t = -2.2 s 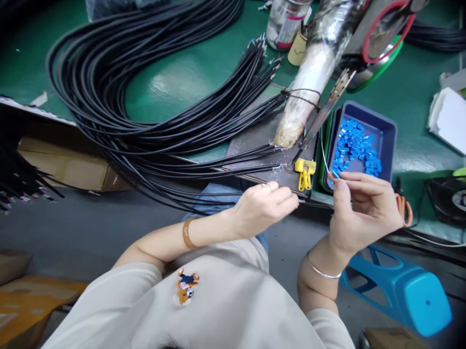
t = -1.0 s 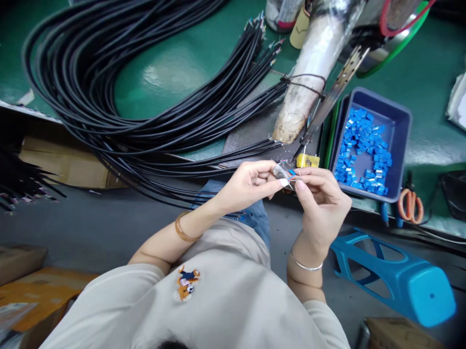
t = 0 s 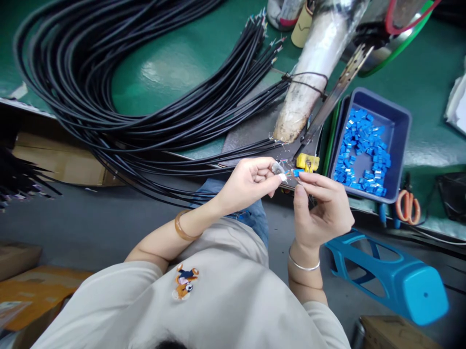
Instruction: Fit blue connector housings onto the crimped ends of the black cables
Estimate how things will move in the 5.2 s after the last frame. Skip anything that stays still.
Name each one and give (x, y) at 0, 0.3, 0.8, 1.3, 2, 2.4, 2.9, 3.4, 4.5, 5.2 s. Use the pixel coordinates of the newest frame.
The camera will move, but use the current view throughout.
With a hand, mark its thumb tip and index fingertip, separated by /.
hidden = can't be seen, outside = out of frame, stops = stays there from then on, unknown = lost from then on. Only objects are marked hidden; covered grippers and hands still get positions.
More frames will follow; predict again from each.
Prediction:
black cable with blue connector: (285, 174) (282, 172) (285, 171) (287, 164) (286, 162) (287, 162) (286, 164) (288, 163) (286, 165) (287, 169)
thin silver solder wire: (316, 155) (306, 158) (308, 154) (320, 142) (313, 144) (315, 143) (315, 143) (316, 144) (314, 143) (312, 145)
left hand: (295, 182)/(279, 184) (287, 176)/(276, 180) (284, 175)/(274, 180) (284, 166)/(277, 175) (283, 164)/(273, 172) (284, 163)/(276, 172) (283, 168)/(275, 175) (286, 165)/(280, 171) (280, 168)/(269, 171) (282, 174)/(276, 181)
right hand: (295, 186)/(297, 185) (288, 189)/(288, 187) (296, 185)/(299, 183) (290, 178)/(293, 180) (287, 178)/(291, 183) (290, 174)/(294, 176) (290, 176)/(294, 177) (293, 173)/(295, 170) (291, 172)/(296, 172) (296, 176)/(301, 177)

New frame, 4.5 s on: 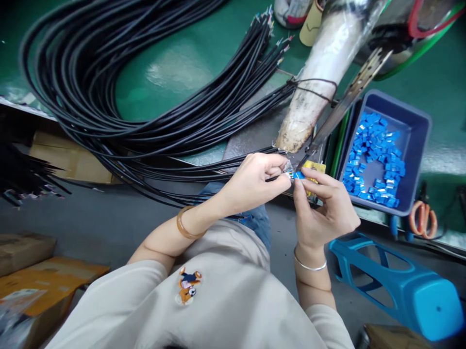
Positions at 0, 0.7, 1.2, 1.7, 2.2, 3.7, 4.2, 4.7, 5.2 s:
black cable with blue connector: (290, 175) (290, 180) (289, 193) (289, 190) (288, 196) (292, 176) (291, 175) (288, 180) (293, 175)
left hand: (283, 178)/(272, 182) (285, 184)/(279, 191) (285, 196)/(286, 196) (290, 201)/(279, 202) (284, 201)/(283, 204) (288, 178)/(283, 187) (290, 177)/(283, 186) (290, 184)/(280, 185) (294, 179)/(281, 180)
right hand: (295, 182)/(300, 183) (300, 186)/(305, 189) (311, 187)/(319, 195) (308, 191)/(311, 193) (300, 195)/(292, 187) (296, 188)/(301, 187) (297, 186)/(299, 185) (294, 186)/(297, 189) (298, 183)/(298, 185)

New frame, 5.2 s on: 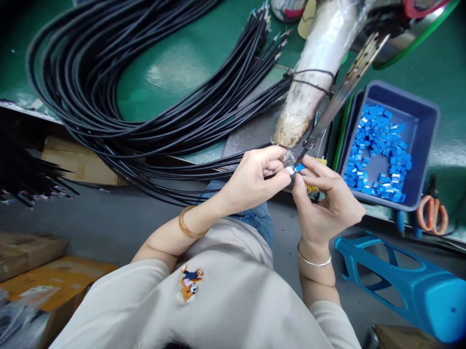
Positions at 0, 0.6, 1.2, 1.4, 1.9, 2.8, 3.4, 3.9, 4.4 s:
black cable with blue connector: (291, 170) (289, 179) (289, 192) (288, 195) (287, 182) (292, 168) (290, 177) (289, 171) (289, 168)
thin silver solder wire: (323, 143) (326, 147) (329, 152) (327, 151) (323, 149) (329, 143) (328, 145) (329, 138) (327, 142)
left hand: (292, 174)/(279, 176) (290, 184)/(283, 190) (284, 194)/(287, 198) (289, 200)/(280, 206) (291, 185)/(277, 192) (293, 165)/(284, 175) (289, 184)/(282, 191) (287, 173)/(281, 182) (286, 173)/(283, 178)
right hand: (297, 178)/(297, 180) (297, 185)/(300, 186) (294, 195)/(293, 199) (297, 201)/(295, 206) (305, 192)/(309, 188) (297, 181)/(299, 181) (298, 182)/(299, 181) stops

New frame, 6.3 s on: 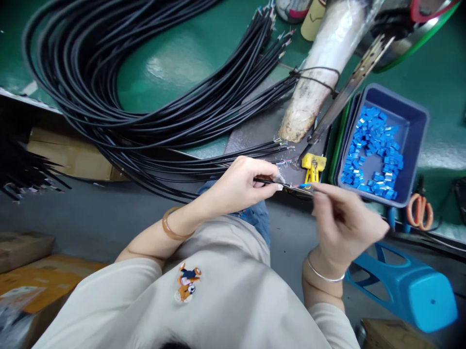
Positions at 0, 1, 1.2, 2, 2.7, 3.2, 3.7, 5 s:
black cable with blue connector: (288, 185) (283, 185) (284, 185) (288, 178) (294, 165) (295, 163) (293, 165) hidden
thin silver solder wire: hidden (330, 156) (331, 155) (340, 151) (337, 141) (336, 138) (334, 137) (333, 139)
left hand: (280, 188)/(277, 193) (279, 187)/(277, 195) (278, 186)/(278, 192) (287, 183)/(293, 180) (295, 166)/(288, 175) (295, 163)/(285, 176) (295, 165)/(288, 174) (250, 220)/(254, 209)

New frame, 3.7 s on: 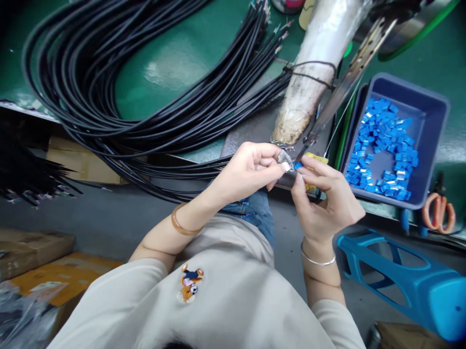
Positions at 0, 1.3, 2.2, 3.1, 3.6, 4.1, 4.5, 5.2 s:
black cable with blue connector: (290, 168) hidden (296, 225) (294, 225) (294, 223) (295, 223) (290, 222) (288, 221)
black cable with blue connector: hidden hidden (299, 208) (296, 205) (298, 209) (296, 213) (291, 210) (286, 211)
left hand: (293, 167)/(285, 177) (249, 223)/(254, 212) (264, 228)/(250, 226) (262, 221)/(248, 222) (262, 220)/(256, 220) (289, 225)/(277, 225) (288, 225)/(281, 220) (298, 234)/(276, 224)
right hand: (296, 178)/(299, 178) (354, 210)/(358, 198) (324, 223)/(309, 219) (316, 217)/(306, 232) (317, 217)/(308, 232) (315, 215)/(307, 231) (313, 214)/(303, 226) (307, 217)/(297, 223)

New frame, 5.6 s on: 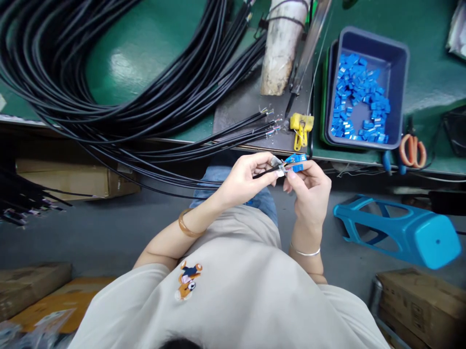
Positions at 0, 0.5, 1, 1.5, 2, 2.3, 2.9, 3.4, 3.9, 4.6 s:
black cable with blue connector: (288, 170) (287, 170) (283, 160) (285, 167) (286, 166) (289, 179) (272, 138) (279, 126) (281, 121) (280, 123)
black cable with blue connector: (284, 162) (283, 162) (277, 157) (272, 156) (272, 156) (286, 193) hidden hidden hidden hidden
left hand: (297, 174)/(278, 176) (290, 174)/(278, 179) (285, 170)/(274, 180) (285, 166)/(268, 184) (285, 165)/(267, 183) (279, 189)/(283, 190) (267, 146)/(272, 141) (272, 134)/(276, 134) (273, 127)/(277, 132) (275, 128)/(278, 131)
right hand: (286, 171)/(289, 172) (287, 171)/(288, 171) (297, 173)/(294, 182) (298, 169)/(294, 178) (303, 165)/(295, 176) (305, 164)/(297, 175) (302, 149)/(312, 133) (303, 135)/(306, 131) (293, 132)/(296, 131) (292, 135)/(296, 135)

